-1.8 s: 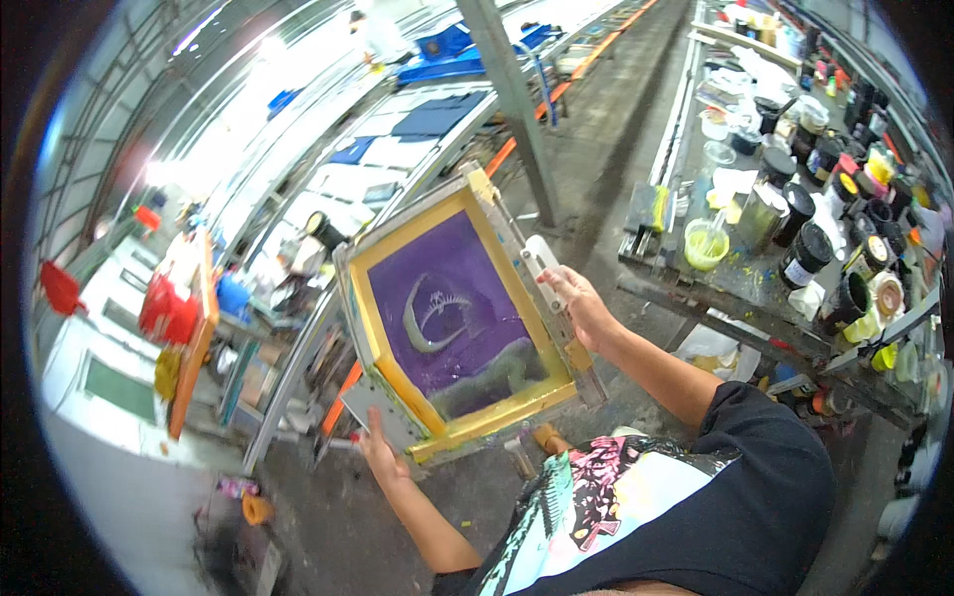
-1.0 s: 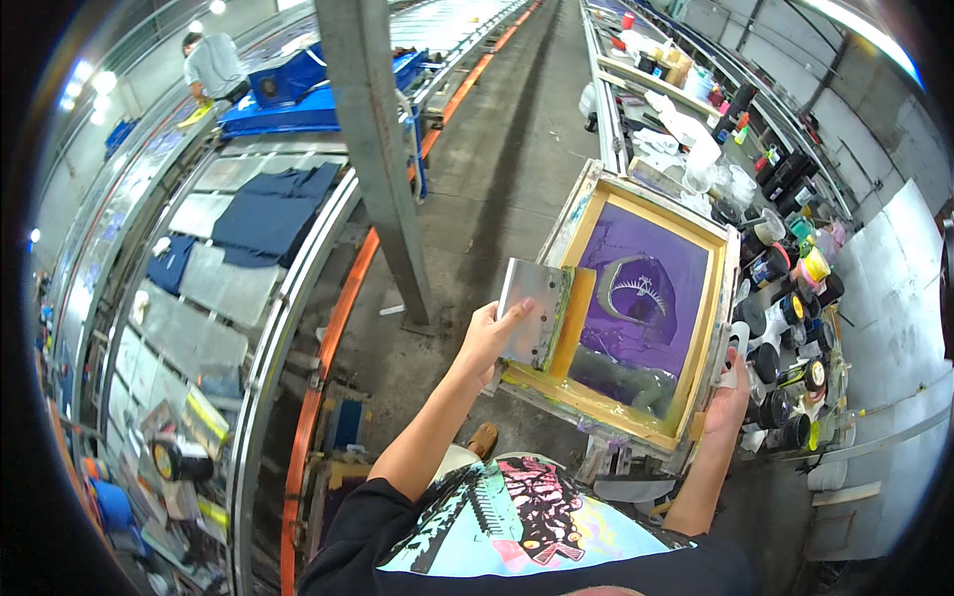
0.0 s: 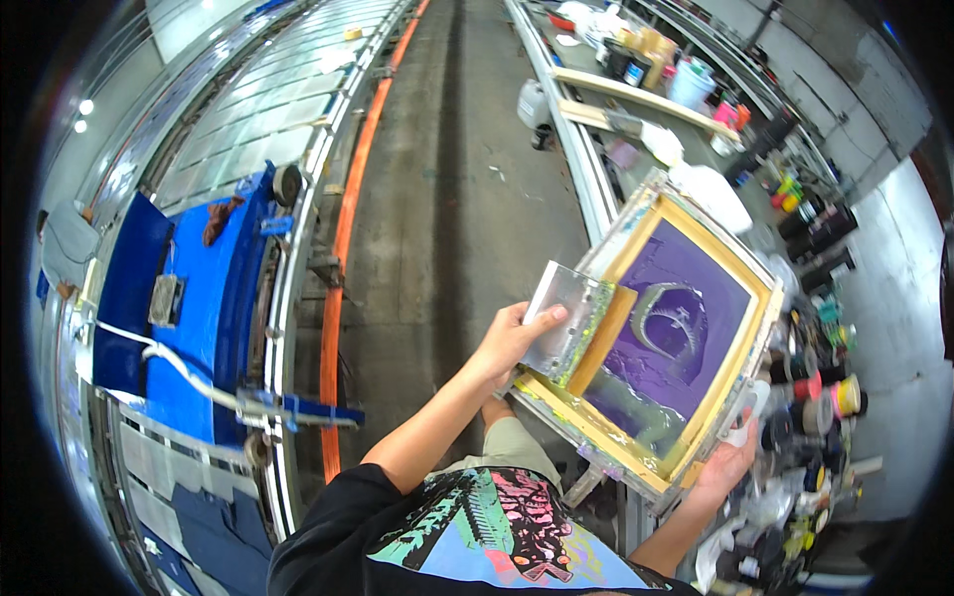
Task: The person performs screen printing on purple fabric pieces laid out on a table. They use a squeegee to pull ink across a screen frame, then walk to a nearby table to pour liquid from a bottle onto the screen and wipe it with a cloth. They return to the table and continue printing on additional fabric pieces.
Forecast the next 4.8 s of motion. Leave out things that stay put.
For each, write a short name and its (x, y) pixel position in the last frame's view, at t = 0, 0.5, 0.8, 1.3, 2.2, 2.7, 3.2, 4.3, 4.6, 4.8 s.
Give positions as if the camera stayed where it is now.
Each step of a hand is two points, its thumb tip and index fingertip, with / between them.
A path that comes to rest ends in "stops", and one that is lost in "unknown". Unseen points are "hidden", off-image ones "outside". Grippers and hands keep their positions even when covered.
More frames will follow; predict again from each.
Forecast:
yellow-taped screen printing frame: (657, 337) (546, 99) (484, 46) (505, 25) outside outside outside outside outside outside
metal-handled squeegee: (569, 325) (487, 98) (435, 49) (468, 18) outside outside outside outside outside outside
left hand: (563, 313)/(562, 321) (482, 85)/(482, 103) (435, 39)/(436, 52) (465, 12)/(467, 22) outside outside outside outside outside outside
right hand: (756, 428)/(746, 411) (597, 102)/(590, 104) (522, 51)/(516, 56) (562, 28)/(561, 32) outside outside outside outside outside outside

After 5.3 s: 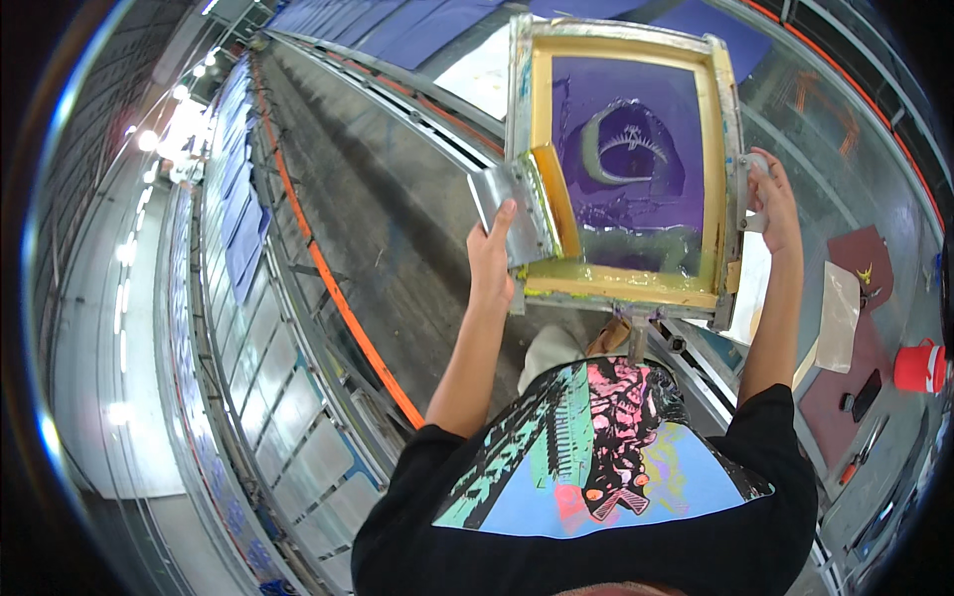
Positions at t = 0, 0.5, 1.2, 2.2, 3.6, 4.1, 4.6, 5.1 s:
yellow-taped screen printing frame: (626, 167) (639, 140) (627, 150) (627, 166) stops
metal-handled squeegee: (523, 209) (555, 128) (585, 147) (584, 178) (600, 210) (602, 186) (628, 165) (607, 191)
left hand: (509, 203)/(512, 200) (552, 116)/(553, 125) (577, 155)/(576, 149) (576, 164)/(591, 171) (585, 205)/(604, 212) (588, 183)/(590, 178) (619, 155)/(628, 154) (597, 189)/(610, 192)
right hand: (753, 165)/(750, 150) (723, 175)/(724, 175) (695, 188)/(697, 188) (691, 192)/(695, 196) (693, 199)/(695, 196) stops

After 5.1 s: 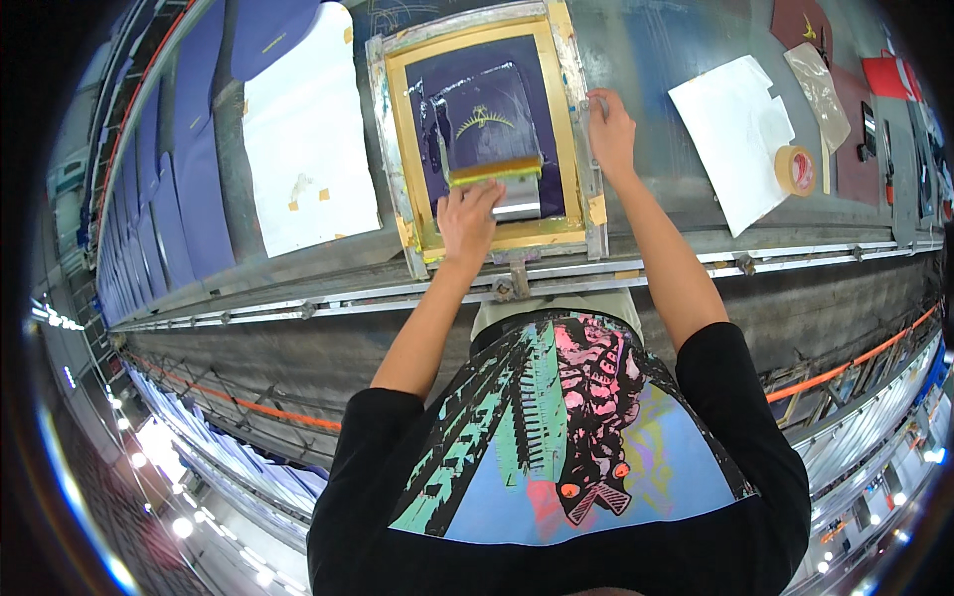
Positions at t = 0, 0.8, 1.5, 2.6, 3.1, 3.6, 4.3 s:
yellow-taped screen printing frame: (484, 131) (486, 133) (493, 130) (222, 236) (210, 234) (221, 232) (226, 232)
metal-handled squeegee: (496, 191) (492, 152) (510, 202) (219, 264) (221, 260) (212, 266) (223, 256)
left hand: (484, 200)/(501, 191) (477, 160)/(496, 147) (493, 215)/(511, 201) (227, 277)/(227, 282) (226, 271)/(229, 273) (212, 279)/(209, 283) (220, 263)/(222, 255)
right hand: (594, 100)/(593, 95) (600, 99)/(598, 93) (605, 90)/(600, 87) (250, 193)/(251, 189) (233, 208)/(233, 205) (237, 208)/(240, 204) (242, 206)/(245, 201)

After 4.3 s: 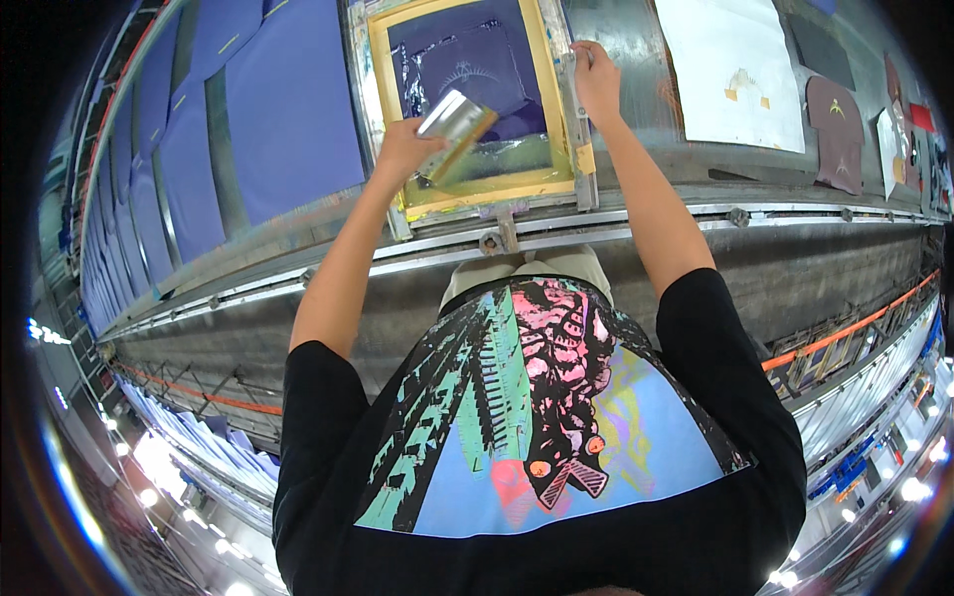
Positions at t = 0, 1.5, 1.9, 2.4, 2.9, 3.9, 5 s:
yellow-taped screen printing frame: (470, 92) (472, 92) (474, 94) (313, 131) (312, 141) (311, 140) (300, 146)
metal-handled squeegee: (452, 134) (469, 60) (492, 154) (336, 187) (329, 235) (301, 108) (318, 192)
left hand: (445, 146)/(439, 136) (453, 68)/(465, 59) (474, 166)/(489, 144) (330, 209)/(334, 183) (324, 253)/(329, 228) (291, 129)/(302, 109) (310, 214)/(315, 188)
right hand: (580, 50)/(574, 46) (582, 59)/(577, 56) (584, 44)/(580, 43) (394, 76)/(395, 72) (389, 89)/(389, 86) (392, 89)/(392, 87) (379, 89)/(378, 86)

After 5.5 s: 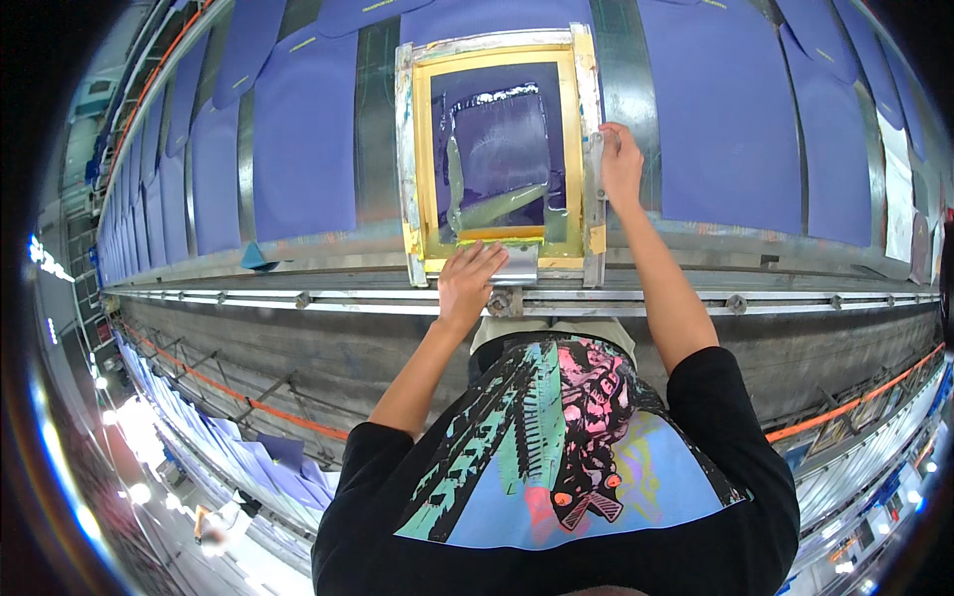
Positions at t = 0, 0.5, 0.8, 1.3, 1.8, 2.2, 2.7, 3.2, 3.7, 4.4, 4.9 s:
yellow-taped screen printing frame: (498, 155) (500, 155) (501, 156) (503, 156) (442, 151) (331, 177) (330, 184) (329, 184) (332, 182) (262, 193) (228, 205)
metal-handled squeegee: (499, 256) (503, 110) (499, 196) (506, 159) (454, 208) (334, 223) (328, 243) (331, 187) (334, 137) (255, 227) (227, 240)
left hand: (487, 278)/(506, 251) (483, 126)/(501, 109) (483, 198)/(504, 185) (491, 169)/(508, 159) (443, 229)/(455, 205) (328, 241)/(334, 219) (321, 249)/(330, 235) (318, 197)/(331, 186) (325, 149)/(333, 136) (257, 247)/(256, 245) (230, 253)/(228, 257)
right hand: (613, 136)/(606, 133) (611, 139)/(609, 132) (611, 140)/(608, 137) (611, 141)/(608, 136) (553, 109)/(552, 107) (403, 143)/(406, 139) (401, 151)/(403, 149) (402, 154)/(404, 150) (404, 152)/(407, 147) (312, 152)/(316, 146) (264, 180)/(268, 175)

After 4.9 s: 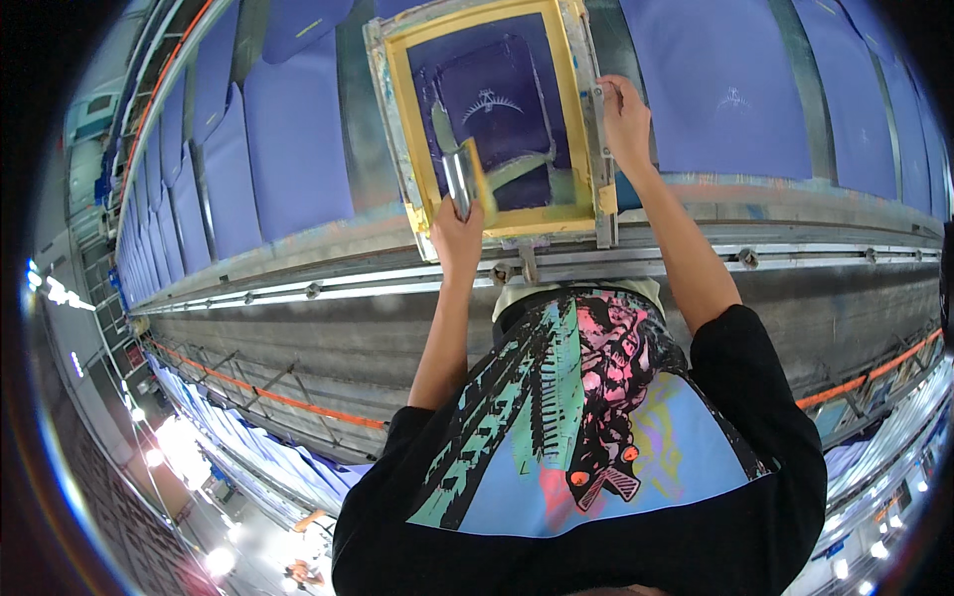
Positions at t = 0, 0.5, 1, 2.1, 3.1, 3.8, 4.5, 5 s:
yellow-taped screen printing frame: (492, 116) (490, 124) (494, 125) (490, 120) (324, 173) (328, 173) (324, 174) (256, 201)
metal-handled squeegee: (467, 182) (498, 246) (490, 70) (499, 173) (329, 245) (322, 200) (329, 210) (263, 237)
left hand: (477, 203)/(466, 211) (484, 262)/(503, 232) (464, 89)/(477, 70) (495, 184)/(504, 167) (322, 254)/(330, 237) (313, 201)/(322, 189) (325, 219)/(330, 206) (263, 247)/(262, 235)
right hand: (610, 85)/(606, 80) (594, 88)/(591, 84) (601, 89)/(598, 87) (601, 75)/(598, 72) (384, 136)/(386, 132) (387, 137)/(390, 133) (377, 128)/(380, 125) (285, 170)/(287, 166)

